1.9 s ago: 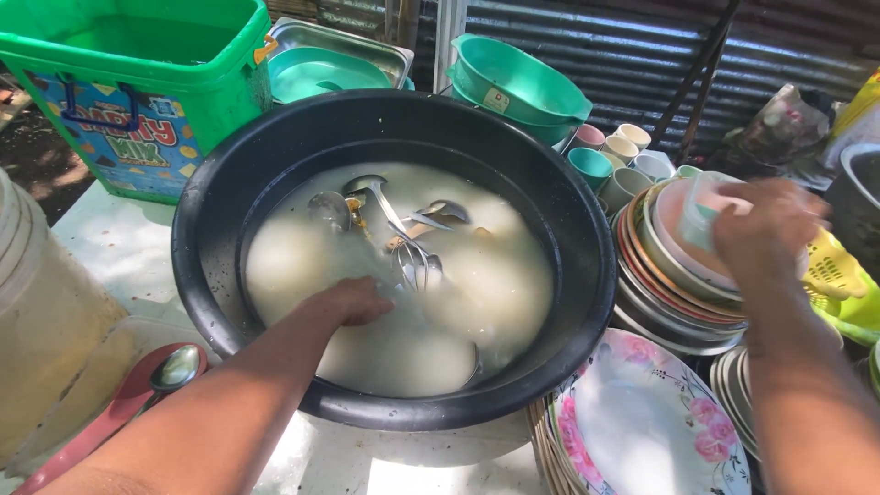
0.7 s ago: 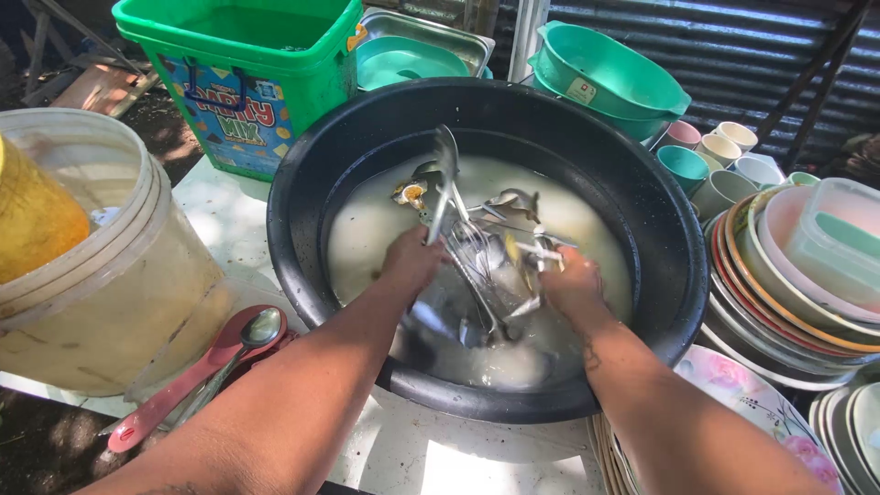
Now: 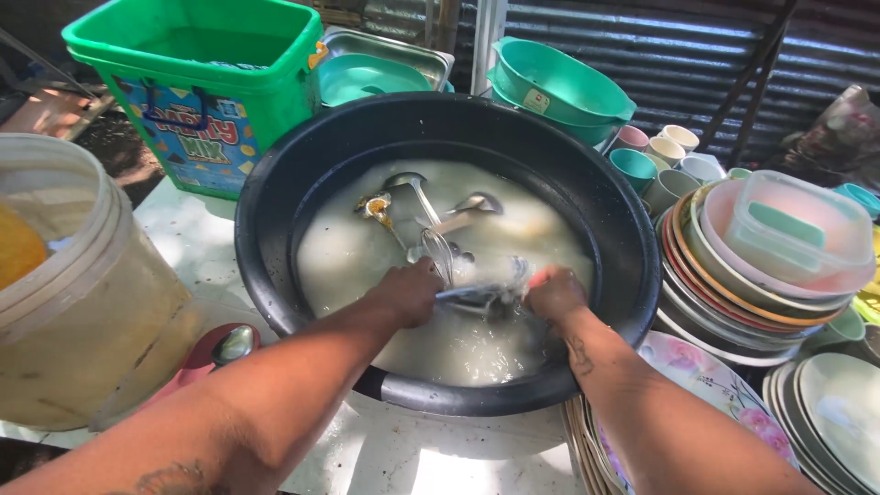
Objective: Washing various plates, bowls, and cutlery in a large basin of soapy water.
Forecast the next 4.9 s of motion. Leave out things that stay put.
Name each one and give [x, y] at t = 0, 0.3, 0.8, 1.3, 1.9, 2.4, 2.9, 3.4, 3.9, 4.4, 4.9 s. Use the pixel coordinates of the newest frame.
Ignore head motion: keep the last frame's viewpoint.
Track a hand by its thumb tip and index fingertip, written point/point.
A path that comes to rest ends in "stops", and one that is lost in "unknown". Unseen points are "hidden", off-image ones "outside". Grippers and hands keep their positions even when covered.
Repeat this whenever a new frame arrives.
large steel serving spoon: [470, 293] [450, 297] [453, 290] [453, 288] [454, 280] [465, 297] [451, 282] [322, 216] [158, 379] [112, 423] [112, 423]
left hand: [432, 310]/[440, 299] [431, 310]/[428, 297] [423, 300]/[423, 298] [425, 296]/[423, 291] [428, 294]/[422, 287] [454, 304]/[447, 315] [447, 289]/[436, 302] [305, 241]/[305, 238] [132, 409]/[143, 390] [424, 306]/[433, 266] [435, 301]/[424, 300]
right hand: [523, 303]/[530, 286] [503, 299]/[496, 264] [485, 306]/[476, 271] [485, 310]/[473, 271] [500, 293]/[514, 246] [494, 257]/[491, 273] [473, 259]/[471, 254] [485, 318]/[501, 288] [473, 309]/[494, 279] [482, 306]/[486, 292] [514, 283]/[516, 262]

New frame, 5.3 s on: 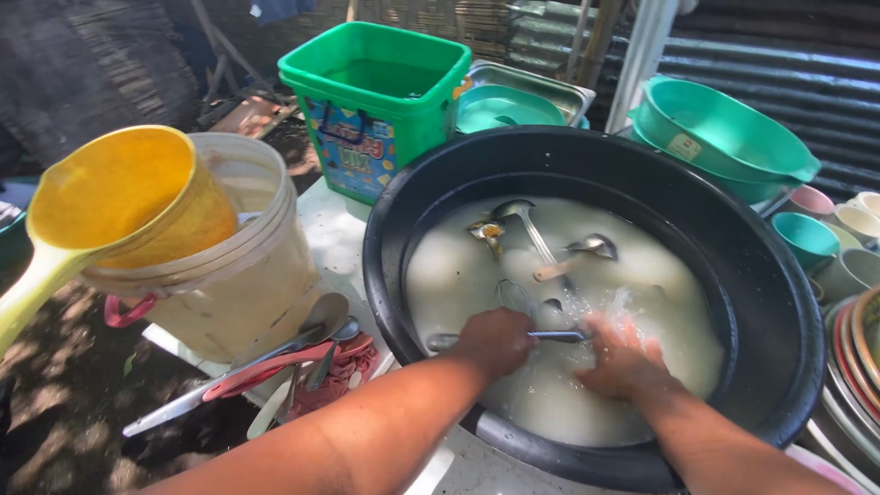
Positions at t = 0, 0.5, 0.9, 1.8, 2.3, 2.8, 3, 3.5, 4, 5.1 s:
large steel serving spoon: [247, 368] [247, 368] [247, 368] [247, 368] [247, 368] [245, 370] [243, 371] [239, 373] [227, 391] [227, 391]
long steel ladle: [536, 336] [539, 344] [546, 358] [554, 331] [292, 278] [263, 367] [278, 364] [268, 356] [293, 357] [293, 357]
wire whisk: [514, 298] [514, 298] [514, 298] [518, 305] [521, 309] [591, 307] [629, 276] [647, 297] [588, 325] [573, 333]
small metal spoon: hidden hidden hidden hidden hidden hidden [563, 308] [586, 343] hidden hidden
pink plastic serving spoon: [272, 368] [272, 368] [272, 368] [272, 368] [272, 368] [272, 368] [272, 368] [317, 330] [285, 364] [287, 376]
left hand: [532, 346]/[526, 344] [531, 352]/[519, 350] [534, 361]/[530, 357] [537, 333]/[530, 332] [259, 287]/[253, 290] [285, 355]/[281, 316] [297, 389]/[292, 315] [284, 362]/[298, 319] [332, 405]/[332, 358] [432, 310]/[424, 283]
right hand: [566, 374]/[580, 322] [574, 382]/[589, 335] [615, 392]/[615, 392] [619, 343]/[643, 307] [519, 338]/[537, 289] [565, 306]/[599, 296] [601, 284]/[638, 261] [666, 282]/[660, 278] [602, 319]/[604, 320] [573, 337]/[578, 325]

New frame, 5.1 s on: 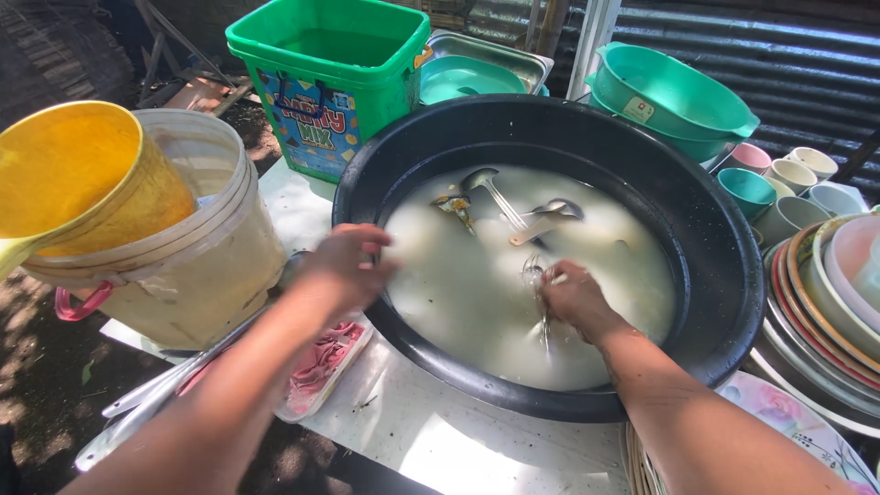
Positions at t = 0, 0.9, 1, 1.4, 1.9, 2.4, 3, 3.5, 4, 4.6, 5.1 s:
wire whisk: [538, 286] [656, 243] [663, 250] [569, 301] [540, 293] [290, 253] [307, 300] [300, 291] stops
small metal spoon: hidden [535, 287] [543, 270] [502, 277] [534, 289] [286, 247] hidden hidden hidden hidden hidden
bunch of metal cutlery: hidden hidden hidden hidden hidden hidden hidden [525, 300] [540, 297] [515, 284] [501, 276]
left hand: [400, 272]/[390, 248] [511, 274]/[507, 280] [516, 257]/[510, 260] [510, 278]/[507, 290] [526, 245]/[533, 278] [300, 274]/[290, 273] [292, 331]/[280, 280] [508, 304]/[500, 259] [512, 280]/[525, 284] [489, 319]/[472, 307] [481, 290]/[480, 301]
right hand: [537, 290]/[542, 279] [669, 228]/[654, 233] [686, 224]/[658, 237] [569, 325]/[586, 315] [534, 285]/[549, 257] [571, 270]/[565, 268] [573, 325]/[594, 292] [542, 268]/[539, 260] [578, 218]/[560, 233] [504, 367]/[502, 346] [573, 257]/[572, 280]

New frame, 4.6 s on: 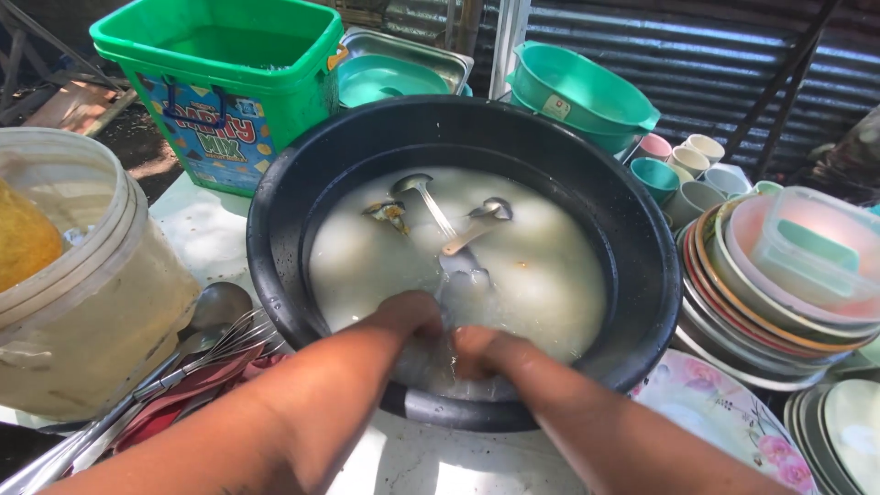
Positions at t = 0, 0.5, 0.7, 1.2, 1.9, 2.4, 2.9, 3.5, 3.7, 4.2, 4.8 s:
bunch of metal cutlery: [466, 292] [451, 284] [463, 281] [459, 276] [444, 295] [434, 298] [435, 279] [429, 293] [433, 297] [430, 298] [424, 293]
left hand: [441, 327]/[424, 317] [431, 300]/[432, 312] [435, 308]/[438, 316] [426, 304]/[433, 319] [453, 256]/[449, 306] [438, 261]/[458, 275] [454, 288]/[461, 285] [445, 313]/[439, 323] [419, 350]/[416, 351] [429, 323]/[424, 327] [432, 309]/[434, 311]
right hand: [461, 375]/[458, 352] [518, 259]/[519, 282] [483, 289]/[494, 306] [464, 288]/[463, 292] [446, 280]/[445, 270] [447, 259]/[436, 284] [488, 244]/[474, 284] [487, 263]/[467, 300] [500, 284]/[494, 303] [482, 322]/[495, 319] [489, 354]/[486, 325]

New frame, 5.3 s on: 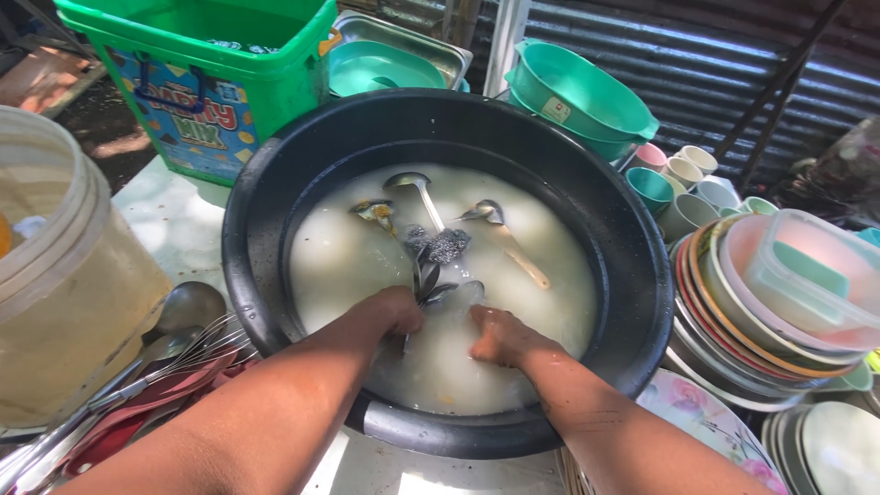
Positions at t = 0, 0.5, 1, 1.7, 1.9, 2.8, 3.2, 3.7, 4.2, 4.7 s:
bunch of metal cutlery: [422, 286] [429, 247] [445, 239] [417, 285] [424, 275] [85, 363] [146, 355] [174, 348] [171, 316] [171, 316]
steel fork: hidden hidden hidden hidden hidden hidden hidden hidden [481, 346] [521, 319]
left hand: [412, 322]/[405, 316] [440, 283]/[445, 279] [466, 256]/[474, 256] [415, 313]/[404, 316] [435, 304]/[433, 307] [101, 379]/[60, 397] [182, 418]/[150, 399] [183, 408]/[192, 321] [224, 332]/[187, 281] [419, 272]/[422, 234]
right hand: [476, 349]/[472, 318] [476, 364]/[492, 321] [501, 249]/[487, 242] [513, 276]/[503, 278] [494, 234]/[477, 236] [469, 278]/[464, 286] [469, 288]/[464, 290] [486, 279]/[505, 264] [469, 321]/[477, 327] [510, 292]/[504, 297]

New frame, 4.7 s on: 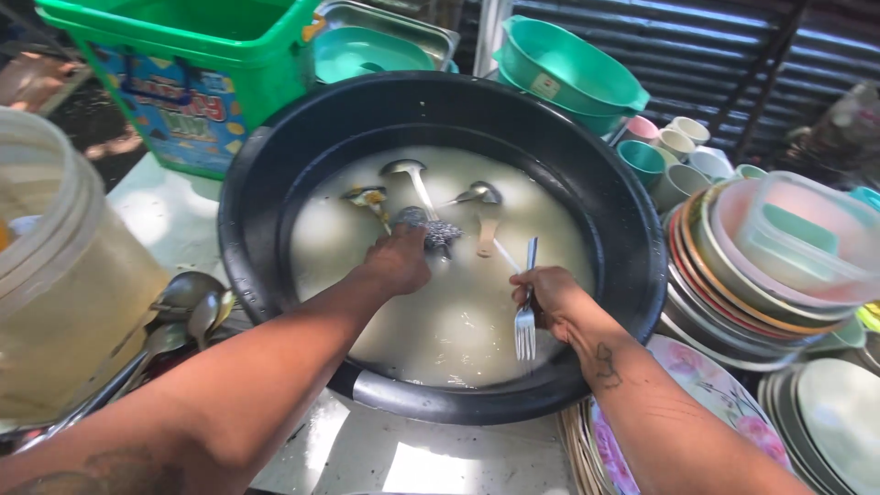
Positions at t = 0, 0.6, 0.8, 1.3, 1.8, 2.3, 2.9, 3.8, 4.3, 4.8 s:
steel wool scourer: [435, 234] [342, 183] hidden hidden hidden [453, 220] [464, 303] [521, 283] [505, 271] [454, 279]
spoon with yellow food residue: [369, 199] [369, 199] [369, 199] [369, 199] [369, 199] [369, 199] [361, 218] [460, 286] [418, 287] [419, 282]
left hand: [426, 265]/[427, 228] [361, 201]/[344, 188] [343, 252]/[321, 211] [391, 248]/[381, 263] [366, 270]/[354, 250] [400, 246]/[396, 255] [404, 236]/[408, 246] [446, 296]/[445, 304] [429, 295]/[432, 304] [422, 298]/[425, 297]
right hand: [514, 280]/[509, 285] [512, 253]/[506, 257] [441, 256]/[446, 227] [438, 267]/[429, 262] [425, 275]/[424, 270] [451, 223]/[450, 216] [460, 318]/[458, 289] [513, 274]/[521, 263] [503, 274]/[510, 264] [442, 291]/[442, 276]

